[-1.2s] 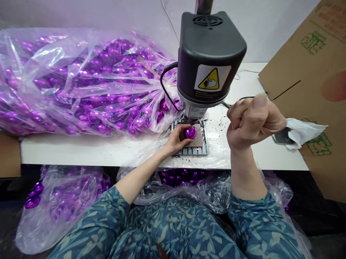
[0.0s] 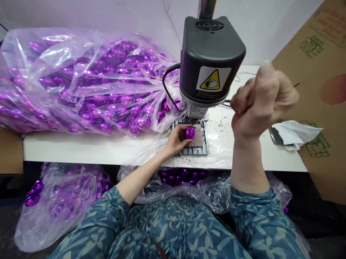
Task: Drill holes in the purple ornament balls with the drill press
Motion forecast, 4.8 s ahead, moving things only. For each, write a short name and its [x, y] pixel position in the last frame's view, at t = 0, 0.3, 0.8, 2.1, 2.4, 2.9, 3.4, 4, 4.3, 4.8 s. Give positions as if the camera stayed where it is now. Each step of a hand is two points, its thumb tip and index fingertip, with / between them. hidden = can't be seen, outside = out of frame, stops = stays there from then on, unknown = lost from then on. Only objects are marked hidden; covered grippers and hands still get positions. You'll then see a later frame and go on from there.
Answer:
purple ornament ball: [190, 133] [184, 174] hidden hidden hidden hidden hidden hidden hidden hidden
left hand: [193, 140]/[188, 130] [190, 185]/[188, 169] [167, 115]/[168, 114] [191, 136]/[188, 124] [192, 140]/[190, 127] [192, 140]/[190, 127] [193, 139]/[189, 127] [170, 132]/[176, 129] [161, 118]/[164, 112] [181, 130]/[179, 123]
right hand: [263, 73]/[250, 109] [273, 51]/[247, 95] [275, 52]/[247, 96] [277, 58]/[249, 99] [275, 60]/[252, 103] [251, 111]/[243, 130] [253, 89]/[244, 119] [275, 43]/[248, 90] [274, 45]/[247, 90] [277, 47]/[249, 90]

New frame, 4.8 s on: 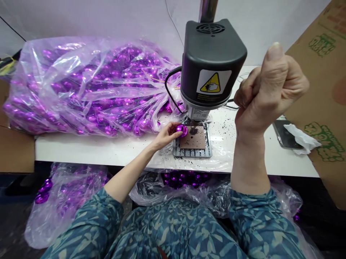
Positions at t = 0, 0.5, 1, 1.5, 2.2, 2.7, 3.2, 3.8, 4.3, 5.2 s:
purple ornament ball: [182, 130] [191, 134] [193, 135] [194, 134] [194, 133] [187, 195] stops
purple ornament ball: hidden hidden hidden hidden hidden hidden hidden hidden [162, 114] [187, 131]
metal drill press lever: [231, 101] [232, 101] [230, 105] [228, 109] [229, 107] [230, 100] stops
left hand: [183, 132]/[181, 125] [193, 139]/[192, 128] [196, 140]/[193, 129] [196, 140]/[193, 129] [196, 139]/[189, 130] [185, 161]/[185, 154] [158, 125]/[160, 118] [161, 132]/[161, 130] [166, 121]/[166, 110] [187, 133]/[186, 124]
right hand: [278, 48]/[251, 92] [280, 49]/[251, 93] [272, 74]/[252, 114] [251, 116]/[247, 135] [254, 102]/[246, 127] [276, 50]/[251, 94] [277, 52]/[250, 95] [274, 58]/[253, 98] [276, 58]/[249, 99] [277, 59]/[250, 100]

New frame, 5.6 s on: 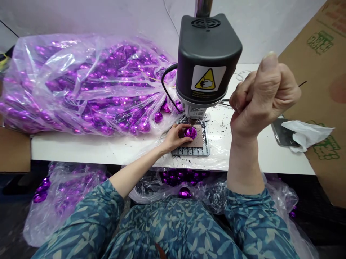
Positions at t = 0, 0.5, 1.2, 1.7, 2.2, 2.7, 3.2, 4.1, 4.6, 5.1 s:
purple ornament ball: [190, 133] [191, 133] [190, 133] [187, 165] hidden hidden hidden hidden hidden hidden
purple ornament ball: [158, 117] [158, 117] [158, 117] [158, 117] [157, 116] [172, 119] [186, 127] [190, 133] stops
metal drill press lever: [227, 100] [223, 105] [222, 110] [225, 99] [224, 100] [226, 100] [226, 101] [224, 104] [223, 109] [225, 99]
left hand: [193, 139]/[189, 127] [193, 140]/[189, 127] [193, 140]/[189, 128] [193, 173]/[187, 160] [163, 120]/[167, 118] [177, 124]/[171, 113] [187, 129]/[184, 122] [192, 139]/[189, 127] stops
right hand: [273, 56]/[249, 99] [252, 104]/[245, 127] [230, 126]/[234, 138] [269, 52]/[247, 97] [269, 54]/[248, 98] [270, 58]/[249, 103] [273, 60]/[249, 102] [263, 85]/[248, 118] [244, 117]/[241, 133] [264, 51]/[249, 96]

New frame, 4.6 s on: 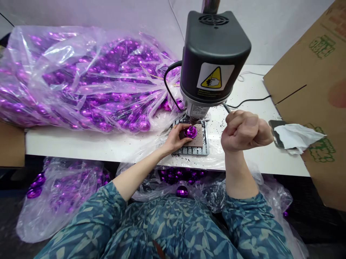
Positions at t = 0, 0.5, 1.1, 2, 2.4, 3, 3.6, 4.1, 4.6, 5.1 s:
purple ornament ball: [182, 191] [182, 191] [183, 191] [179, 187] [176, 185] hidden hidden hidden hidden hidden
purple ornament ball: hidden hidden hidden hidden hidden hidden [169, 106] [177, 120] [188, 129] [190, 131]
metal drill press lever: [227, 109] [230, 99] [230, 96] [232, 96] [231, 96] [232, 97] [232, 97] [232, 99] stops
left hand: [192, 139]/[189, 126] [192, 138]/[189, 126] [183, 193]/[188, 184] [175, 197]/[183, 197] [175, 192]/[182, 181] unknown
right hand: [248, 117]/[243, 133] [274, 51]/[255, 97] [288, 33]/[257, 79] [282, 38]/[257, 92] [283, 43]/[256, 98] [286, 43]/[254, 96] [284, 47]/[251, 95] [284, 52]/[252, 97] [283, 51]/[258, 95] [284, 56]/[256, 97]

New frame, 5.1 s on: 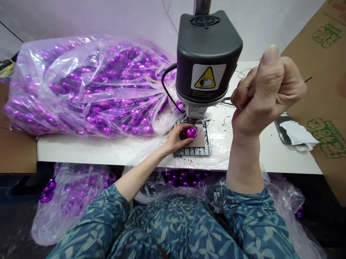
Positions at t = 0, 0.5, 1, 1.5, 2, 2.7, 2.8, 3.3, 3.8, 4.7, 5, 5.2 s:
purple ornament ball: hidden hidden hidden hidden hidden [167, 111] [168, 116] [185, 129] [185, 132] [192, 134] stops
metal drill press lever: [228, 99] [226, 101] [224, 106] [225, 103] [226, 97] [226, 97] [226, 97] [227, 99] [227, 99] [227, 98] [226, 99] [224, 104]
left hand: [193, 139]/[191, 127] [195, 140]/[190, 128] [195, 139]/[190, 128] [196, 139]/[190, 128] [179, 138]/[180, 136] [169, 117]/[168, 107] [172, 120]/[168, 111] [186, 135]/[179, 127] [187, 137]/[183, 125] [194, 139]/[191, 127] stops
right hand: [274, 51]/[252, 94] [269, 64]/[251, 106] [248, 109]/[250, 128] [251, 95]/[247, 122] [269, 44]/[247, 95] [275, 46]/[247, 93] [275, 48]/[249, 92] [272, 53]/[252, 92] [271, 54]/[252, 93] [272, 41]/[253, 81] [267, 51]/[251, 93] [265, 81]/[250, 118]

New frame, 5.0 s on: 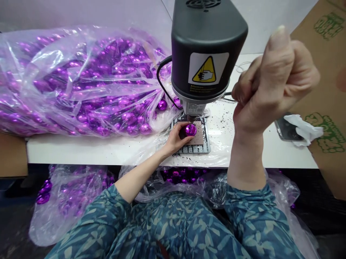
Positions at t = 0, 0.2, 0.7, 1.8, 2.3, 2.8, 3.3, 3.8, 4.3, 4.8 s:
purple ornament ball: [162, 105] [162, 105] [162, 105] [159, 104] [166, 114] [183, 126] [190, 130] [189, 130] [189, 130] [183, 142]
metal drill press lever: [228, 94] [225, 99] [225, 105] [228, 89] [228, 91] [228, 93] [227, 94] [225, 101] [225, 105] [228, 92]
left hand: [193, 137]/[189, 124] [193, 137]/[189, 124] [193, 137]/[189, 125] [163, 111]/[170, 108] [169, 115]/[167, 107] [183, 127]/[183, 119] [192, 135]/[188, 124] [192, 135]/[188, 124] [192, 135]/[188, 125] [191, 146]/[185, 136]
right hand: [282, 32]/[256, 86] [275, 72]/[253, 114] [245, 118]/[250, 129] [290, 13]/[251, 77] [292, 17]/[250, 81] [292, 24]/[259, 78] [285, 35]/[257, 86] [260, 98]/[254, 123] [239, 121]/[240, 132] [285, 12]/[258, 73]

